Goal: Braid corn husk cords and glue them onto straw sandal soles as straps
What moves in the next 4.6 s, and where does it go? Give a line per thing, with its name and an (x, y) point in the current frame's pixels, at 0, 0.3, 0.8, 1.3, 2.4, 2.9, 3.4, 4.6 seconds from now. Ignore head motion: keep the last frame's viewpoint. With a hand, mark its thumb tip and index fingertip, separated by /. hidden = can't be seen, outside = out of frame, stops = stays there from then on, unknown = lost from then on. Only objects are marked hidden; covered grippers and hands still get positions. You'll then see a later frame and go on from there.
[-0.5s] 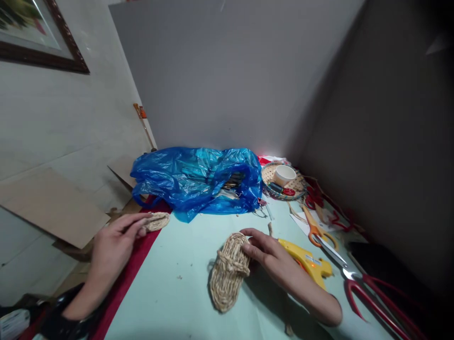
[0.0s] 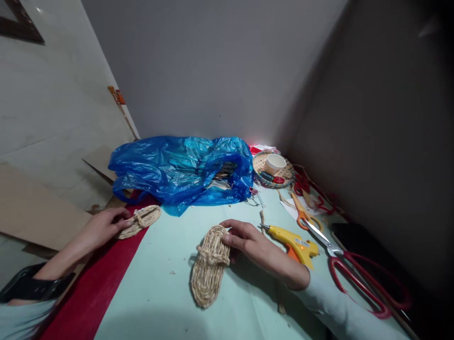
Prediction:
straw sandal with single cross strap: (211, 265) (217, 269) (248, 269) (248, 262) (250, 259) (281, 245) hidden (221, 264)
straw sandal with T-shaped strap: (140, 221) (164, 233) (215, 258) (214, 264) (217, 261) stops
right hand: (220, 234)/(216, 235) (228, 236)/(222, 236) (251, 237)/(241, 235) (255, 232)/(252, 238) (257, 247)/(254, 251) (275, 231)/(266, 239) unknown

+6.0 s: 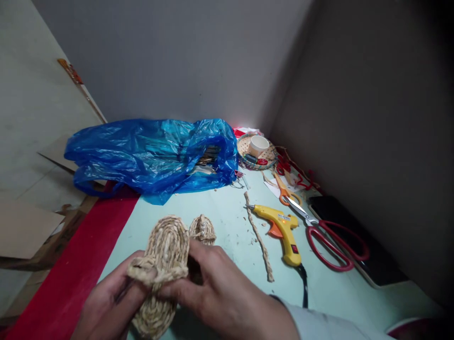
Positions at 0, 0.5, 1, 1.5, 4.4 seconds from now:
straw sandal with single cross strap: (161, 272) (171, 240) (174, 250) stops
left hand: (165, 269)/(161, 252) (173, 238)/(169, 242) (168, 249)/(160, 236) (146, 254)/(142, 232) (260, 274)/(256, 260)
right hand: (161, 291)/(156, 270) (240, 216)/(234, 208) (236, 225)/(228, 221) (246, 216)/(242, 219) (280, 291)/(283, 267)

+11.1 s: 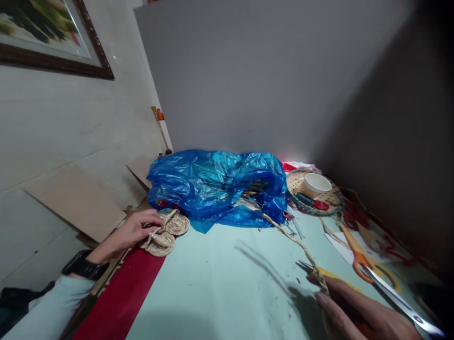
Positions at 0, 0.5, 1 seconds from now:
straw sandal with single cross strap: (159, 243) (159, 236) (148, 263)
short twisted corn husk cord: hidden (290, 253) (281, 268)
left hand: (164, 225)/(167, 221) (148, 228)/(149, 220) (158, 226)/(160, 226)

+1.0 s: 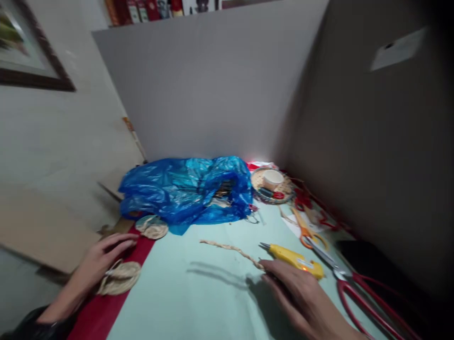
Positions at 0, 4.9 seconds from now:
right hand: (267, 276)/(252, 273) (287, 182)/(289, 178)

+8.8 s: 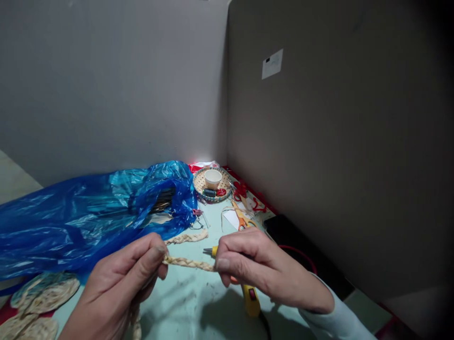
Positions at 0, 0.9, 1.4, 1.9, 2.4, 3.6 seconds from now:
long braided corn husk cord: (189, 263) (198, 315) outside outside (95, 263) (129, 219)
right hand: (211, 258)/(228, 291) outside outside outside (90, 263)/(87, 288) (121, 242)/(112, 246)

